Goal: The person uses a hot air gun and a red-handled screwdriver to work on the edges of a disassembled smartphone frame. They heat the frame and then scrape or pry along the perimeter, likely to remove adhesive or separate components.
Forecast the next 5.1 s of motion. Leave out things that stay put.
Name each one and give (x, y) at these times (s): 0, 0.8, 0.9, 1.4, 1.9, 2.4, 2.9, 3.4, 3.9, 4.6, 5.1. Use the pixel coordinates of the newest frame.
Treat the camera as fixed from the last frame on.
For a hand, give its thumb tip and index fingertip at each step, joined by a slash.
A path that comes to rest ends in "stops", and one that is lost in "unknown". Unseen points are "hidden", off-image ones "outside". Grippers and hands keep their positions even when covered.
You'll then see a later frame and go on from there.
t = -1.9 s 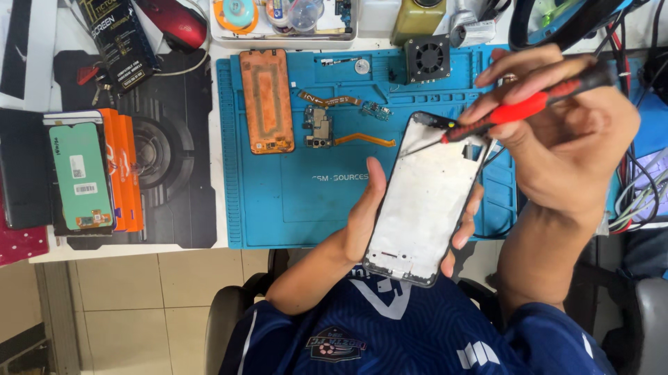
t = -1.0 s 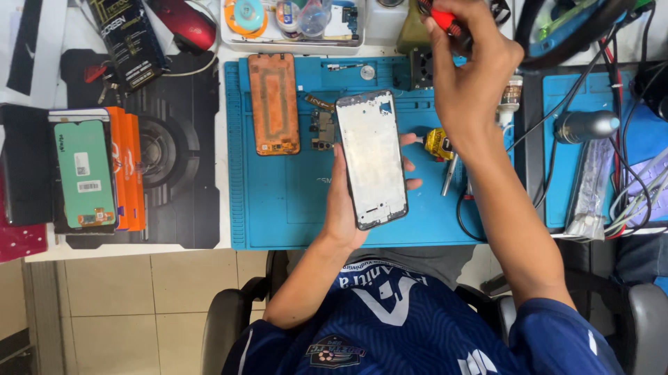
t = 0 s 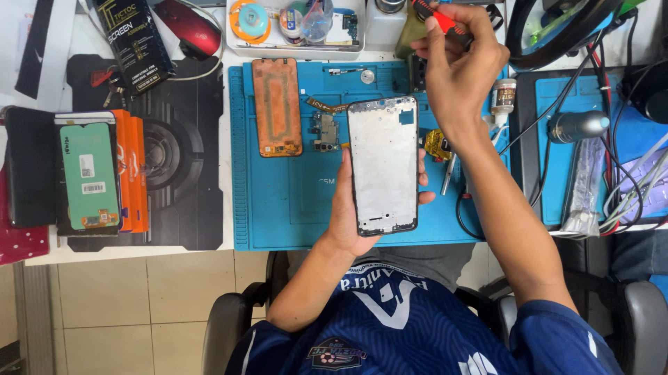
smartphone frame with silver plate: (384, 166) (386, 167) (386, 166) (410, 195) (424, 214) (425, 216) (424, 216) (422, 213) (415, 207) (416, 183) (405, 161)
red and black screwdriver: (440, 20) (439, 27) (448, 23) (532, 118) (541, 156) (543, 176) (536, 179) (521, 158) (478, 157) (439, 181) (435, 195)
left hand: (343, 148)/(412, 141) (346, 147)/(412, 142) (346, 148)/(412, 142) (362, 172)/(439, 178) (375, 188)/(453, 208) (377, 190)/(455, 215) (377, 188)/(455, 216) (373, 184)/(449, 204) (372, 176)/(448, 200) (373, 155)/(452, 175) (358, 141)/(423, 136)
right hand: (427, 6)/outside (427, 9)/outside (433, 9)/outside (514, 125)/(575, 97) (524, 160)/(577, 140) (524, 182)/(549, 160) (519, 183)/(546, 163) (499, 161)/(528, 136) (481, 144)/(516, 129) (454, 169)/(467, 143) (453, 193)/(463, 176)

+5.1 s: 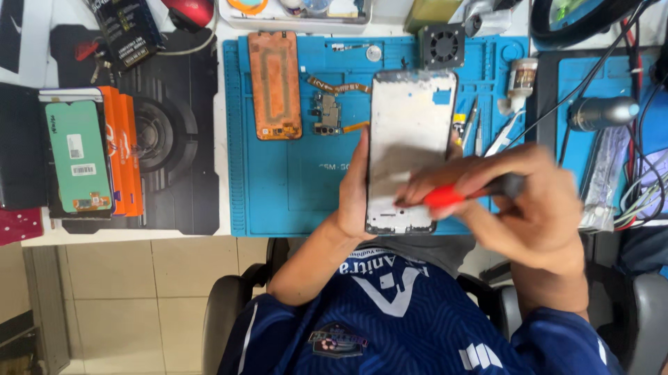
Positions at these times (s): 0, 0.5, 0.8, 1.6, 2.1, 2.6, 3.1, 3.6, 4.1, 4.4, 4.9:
smartphone frame with silver plate: (410, 152) (352, 130) (372, 144) (319, 135) (302, 187) (303, 254) (311, 257) (319, 264) (324, 275) (330, 276) (340, 277)
red and black screwdriver: (440, 197) (430, 271) (421, 253) (432, 284) (478, 276) (440, 304) (438, 306) (438, 307) (439, 309) (439, 309) (438, 302)
left hand: (359, 129)/(432, 124) (298, 130)/(389, 111) (311, 146)/(408, 124) (262, 160)/(355, 114) (260, 263)/(311, 148) (299, 329)/(266, 224) (310, 330)/(282, 236) (316, 334)/(295, 248) (326, 340)/(298, 262) (327, 341)/(304, 267) (333, 345)/(315, 272)
right hand: (461, 196)/(473, 179) (422, 272)/(463, 279) (408, 252)/(450, 264) (411, 273)/(454, 285) (468, 286)/(506, 280) (422, 293)/(455, 309) (418, 292)/(453, 312) (421, 307)/(455, 312) (421, 317)/(458, 314) (422, 316)/(459, 313) (419, 311)/(456, 308)

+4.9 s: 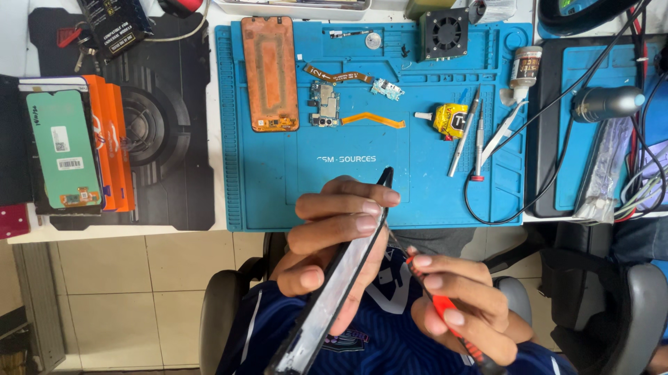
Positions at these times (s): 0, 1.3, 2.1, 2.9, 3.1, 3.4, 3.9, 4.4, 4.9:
smartphone frame with silver plate: (337, 277) (320, 271) (296, 266) (302, 215) (315, 210) (330, 188) (344, 209) (349, 221) (370, 245)
red and black screwdriver: (438, 300) (403, 321) (414, 316) (438, 271) (427, 278) (458, 260) (490, 220) (495, 218) (580, 220)
left hand: (330, 346)/(311, 274) (319, 337)/(298, 261) (305, 341)/(269, 239) (264, 294)/(268, 167) (273, 278)/(289, 156) (280, 254)/(303, 138) (345, 281)/(316, 150) (314, 201)/(366, 183) (335, 246)/(363, 212)
right hand: (419, 309)/(457, 306) (388, 329)/(401, 319) (388, 323)/(416, 332) (399, 249)/(404, 236) (397, 239)/(399, 232) (411, 225)/(435, 217) (444, 195)/(444, 184) (436, 203)/(442, 177) (645, 230)/(541, 182)

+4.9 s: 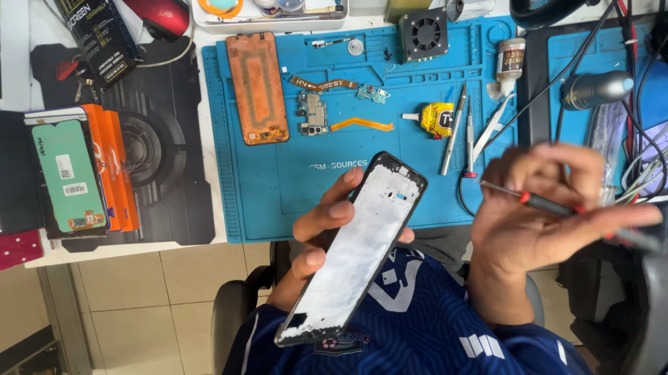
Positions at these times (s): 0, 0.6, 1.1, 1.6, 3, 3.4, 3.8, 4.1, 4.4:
smartphone frame with silver plate: (352, 250) (367, 265) (367, 269) (366, 269) (325, 217) (316, 213) (326, 215) stops
red and black screwdriver: (564, 210) (469, 286) (462, 284) (458, 283) (454, 264) (445, 273) (456, 269) (454, 268) (439, 264)
left hand: (319, 254)/(342, 219) (391, 273)/(349, 280) (386, 278)/(348, 281) (393, 266)/(350, 277) (299, 185)/(338, 166) (338, 238)/(316, 166) (385, 261)/(316, 183) (381, 254)/(308, 182) (381, 268)/(310, 185)
right hand: (629, 217)/(524, 174) (426, 236)/(446, 225) (420, 224)/(440, 225) (418, 220)/(434, 220) (432, 228)/(422, 210) (419, 240)/(419, 215) (426, 239)/(446, 218) (423, 236)/(451, 219) (409, 228)/(436, 218)

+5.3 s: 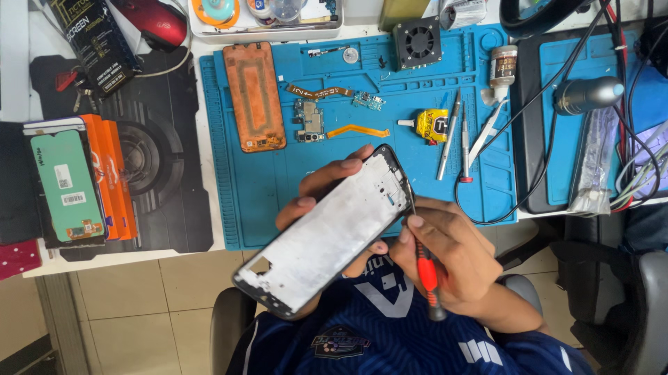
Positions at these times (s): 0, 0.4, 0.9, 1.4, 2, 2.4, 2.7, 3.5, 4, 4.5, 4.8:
smartphone frame with silver plate: (326, 232) (321, 228) (317, 229) (324, 235) (301, 185) (298, 192) (308, 185) (336, 232) (357, 247) (355, 249) (350, 241)
red and black screwdriver: (425, 267) (474, 271) (450, 295) (450, 294) (432, 66) outside outside (473, 279) (472, 290) (466, 288) (466, 283)
left hand: (389, 257)/(313, 203) (381, 274)/(306, 200) (374, 278)/(299, 207) (383, 273)/(304, 213) (350, 212)/(289, 149) (352, 219)/(287, 152) (370, 223)/(291, 145) (320, 225)/(352, 155) (327, 249)/(365, 188) (333, 248)/(365, 189) (328, 236)/(368, 176)
right hand: (403, 227)/(422, 218) (445, 234)/(464, 214) (421, 261)/(446, 249) (420, 256)/(447, 244) (413, 50)/(414, 22) outside outside (447, 249)/(481, 228) (450, 265)/(476, 246) (438, 257)/(473, 242) (435, 252)/(469, 236)

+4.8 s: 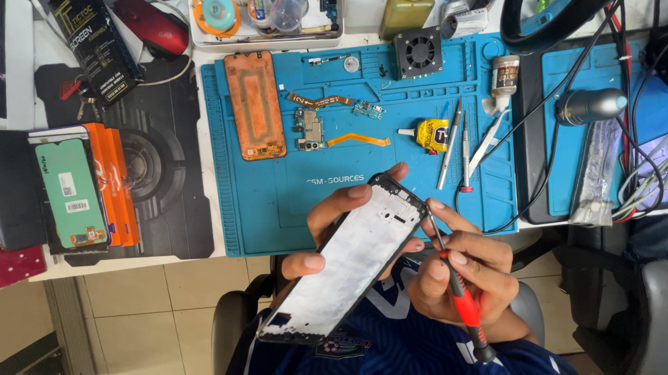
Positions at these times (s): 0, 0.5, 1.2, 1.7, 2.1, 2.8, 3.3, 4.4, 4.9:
smartphone frame with silver plate: (345, 258) (332, 251) (332, 239) (325, 241) (322, 245) (331, 243) (332, 242) (338, 252) (340, 259)
red and black screwdriver: (462, 298) (459, 291) (454, 286) (465, 281) (460, 285) (458, 279) (464, 274) (487, 292) (478, 292)
left hand: (323, 254)/(363, 193) (398, 274)/(339, 208) (388, 284)/(344, 205) (383, 281)/(354, 214) (390, 280)/(370, 221) (388, 282)/(354, 212) (330, 211)/(380, 177) (340, 207)/(402, 194) (340, 209)/(404, 196)
right hand: (431, 266)/(466, 250) (422, 258)/(454, 246) (414, 244)/(442, 239) (418, 247)/(443, 234) (416, 254)/(443, 239) (414, 237)/(439, 227) (420, 231)/(449, 227) (442, 247)/(472, 249) (436, 245)/(465, 249)

